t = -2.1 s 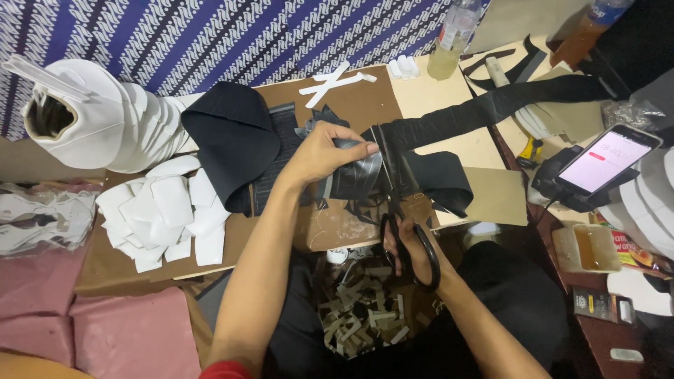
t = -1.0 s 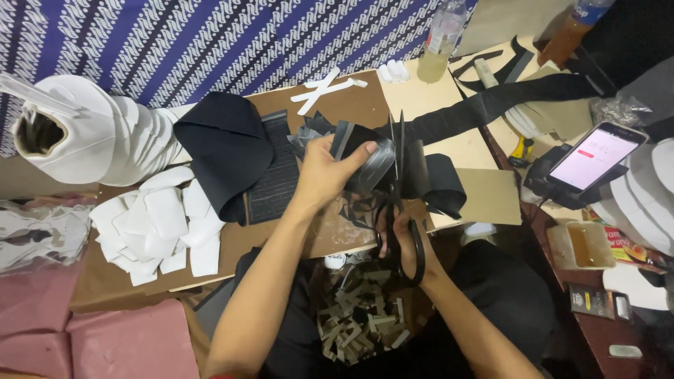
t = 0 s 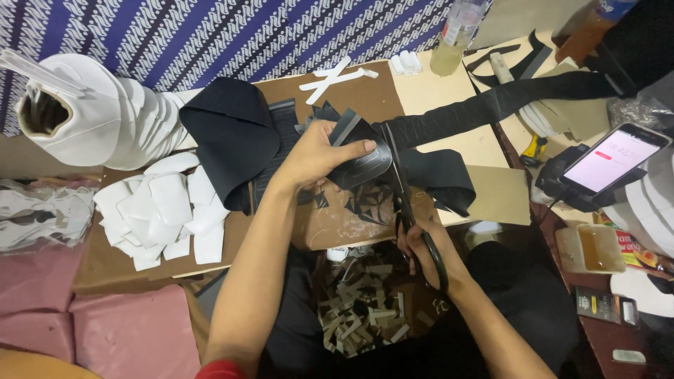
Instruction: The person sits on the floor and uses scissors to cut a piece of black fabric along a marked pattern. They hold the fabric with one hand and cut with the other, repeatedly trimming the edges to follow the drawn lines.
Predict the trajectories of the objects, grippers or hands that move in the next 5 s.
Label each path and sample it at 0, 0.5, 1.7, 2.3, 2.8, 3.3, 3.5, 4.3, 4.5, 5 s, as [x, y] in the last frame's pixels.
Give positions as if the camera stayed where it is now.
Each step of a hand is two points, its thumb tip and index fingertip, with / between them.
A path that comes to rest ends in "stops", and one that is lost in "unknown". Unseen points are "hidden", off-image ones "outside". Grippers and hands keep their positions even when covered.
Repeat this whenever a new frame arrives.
large black scissors: [403, 197] [411, 182] [405, 184] [408, 184] [407, 182] [406, 180] [404, 180] [401, 180] [399, 181] [396, 184]
black fabric piece with marked pattern: [360, 153] [377, 118] [366, 126] [371, 131] [371, 131] [367, 129] [365, 127] [373, 129] [369, 126] [365, 124]
left hand: [367, 147]/[356, 154] [333, 117]/[358, 102] [382, 129]/[374, 131] [387, 138]/[376, 138] [386, 137]/[378, 138] [378, 138]/[372, 135] [375, 135]/[367, 133] [385, 145]/[366, 116] [382, 138]/[366, 111] [382, 137]/[367, 106]
right hand: [413, 223]/[405, 248] [413, 202]/[396, 231] [406, 207]/[394, 231] [388, 205]/[390, 225] [411, 201]/[392, 223] [414, 201]/[401, 232] [413, 201]/[400, 235] [403, 194]/[384, 223] [405, 198]/[387, 227] [403, 204]/[390, 235]

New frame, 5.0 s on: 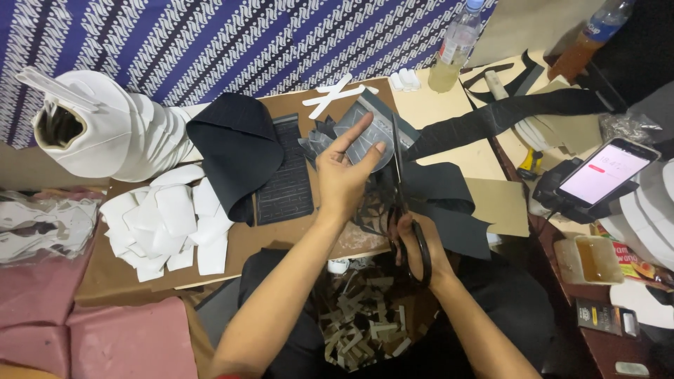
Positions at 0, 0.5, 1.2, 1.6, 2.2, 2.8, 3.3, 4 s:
large black scissors: [399, 193] [398, 198] [396, 199] [399, 202] [401, 199] [402, 193] [427, 178] [464, 163]
black fabric piece with marked pattern: [370, 135] [363, 134] [369, 140] [372, 143] [375, 146] [379, 149] [373, 173] [395, 156]
left hand: [386, 148]/[371, 118] [378, 152]/[369, 114] [379, 166]/[375, 103] [386, 169]/[383, 112] [390, 171]/[387, 113] [392, 173]/[392, 119] [385, 180]/[382, 118] [404, 167]/[400, 151]
right hand: [406, 212]/[394, 243] [405, 216]/[396, 249] [399, 222]/[393, 250] [404, 217]/[395, 252] [398, 215]/[394, 250] [400, 205]/[397, 243] [410, 190]/[405, 216] [419, 168]/[430, 171]

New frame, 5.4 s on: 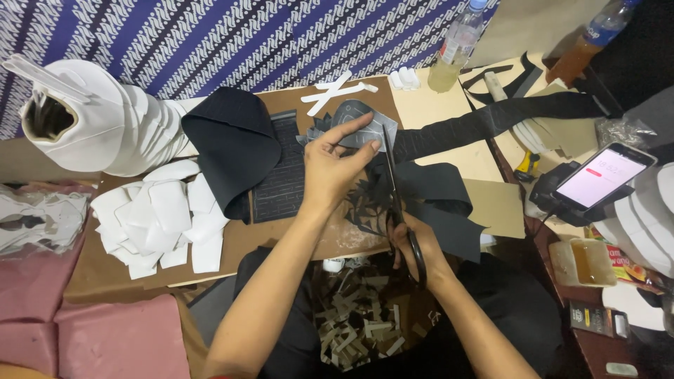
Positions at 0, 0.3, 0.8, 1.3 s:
black fabric piece with marked pattern: [361, 126] [362, 127] [362, 127] [374, 138]
left hand: [377, 146]/[367, 120] [376, 147]/[367, 121] [377, 146]/[367, 120] [387, 165]/[382, 118]

